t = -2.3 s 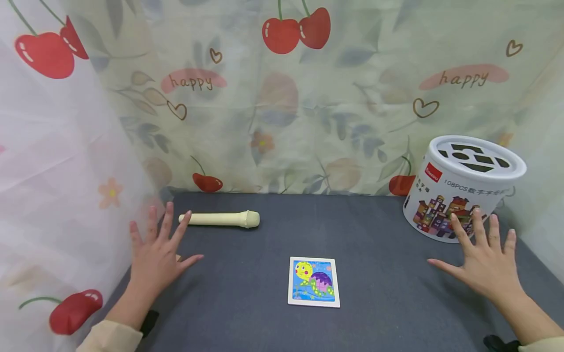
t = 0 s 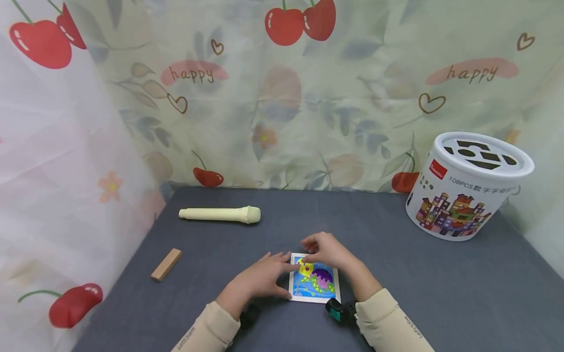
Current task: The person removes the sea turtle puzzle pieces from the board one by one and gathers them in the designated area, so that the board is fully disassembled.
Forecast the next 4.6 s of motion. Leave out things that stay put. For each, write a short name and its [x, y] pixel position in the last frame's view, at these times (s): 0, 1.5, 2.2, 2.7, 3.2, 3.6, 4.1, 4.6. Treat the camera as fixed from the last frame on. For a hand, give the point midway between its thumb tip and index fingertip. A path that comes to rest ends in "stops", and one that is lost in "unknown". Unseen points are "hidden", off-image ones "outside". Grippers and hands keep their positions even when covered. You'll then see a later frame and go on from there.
yellow and blue turtle head corner puzzle piece: [300, 263] [302, 264] [302, 264] [302, 263] [321, 251] [342, 252] [352, 255] [351, 255]
right hand: [301, 248] [299, 256] [300, 255] [299, 254] [319, 242] [339, 242] [347, 246] [346, 246]

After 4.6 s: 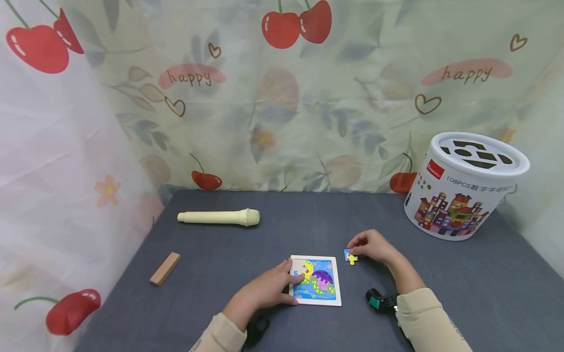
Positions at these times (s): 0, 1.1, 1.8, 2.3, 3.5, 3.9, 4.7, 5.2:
right hand: [346, 248] [322, 246] [308, 257] stops

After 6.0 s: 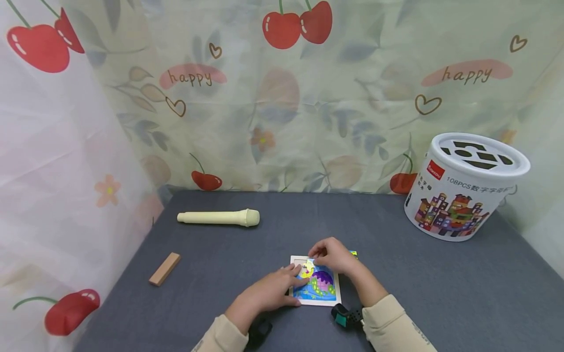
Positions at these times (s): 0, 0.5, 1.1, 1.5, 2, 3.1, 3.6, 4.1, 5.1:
blue and yellow edge puzzle piece: [314, 265] [314, 264] [328, 256] [352, 253] [369, 254] stops
right hand: [311, 257] [314, 258] [329, 249] [351, 245] [366, 246] [366, 251] [366, 251] [365, 246] [329, 250]

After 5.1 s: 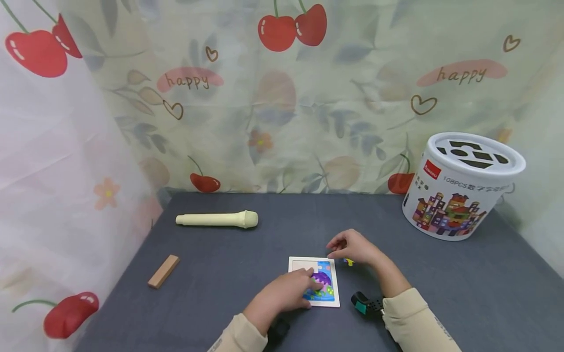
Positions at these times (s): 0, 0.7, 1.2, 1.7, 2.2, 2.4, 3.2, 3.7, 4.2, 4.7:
right hand: [327, 250] [319, 261] [319, 260] [320, 260] [320, 260] [319, 260] [319, 259] [320, 258] [323, 260] [328, 257]

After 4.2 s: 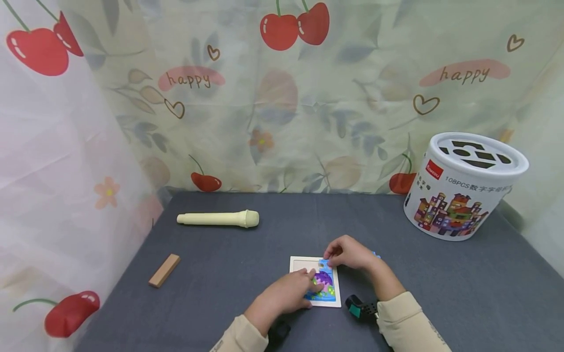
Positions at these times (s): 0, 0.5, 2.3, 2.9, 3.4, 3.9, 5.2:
blue and pink corner puzzle piece: [326, 265] [329, 264] [389, 256] stops
right hand: [324, 260] [329, 257] [385, 247] [384, 248] stops

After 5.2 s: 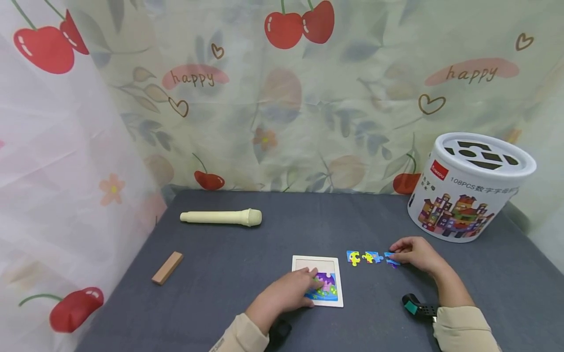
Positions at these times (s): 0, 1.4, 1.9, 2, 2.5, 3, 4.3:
blue turtle neck puzzle piece: hidden [303, 278] [303, 278] [303, 278] [303, 278] [303, 278] [328, 272]
left hand: [320, 291] [300, 273] [300, 273] unknown
right hand: [385, 252] [316, 262] [306, 272] [306, 272] [307, 271] [307, 271] [329, 266]

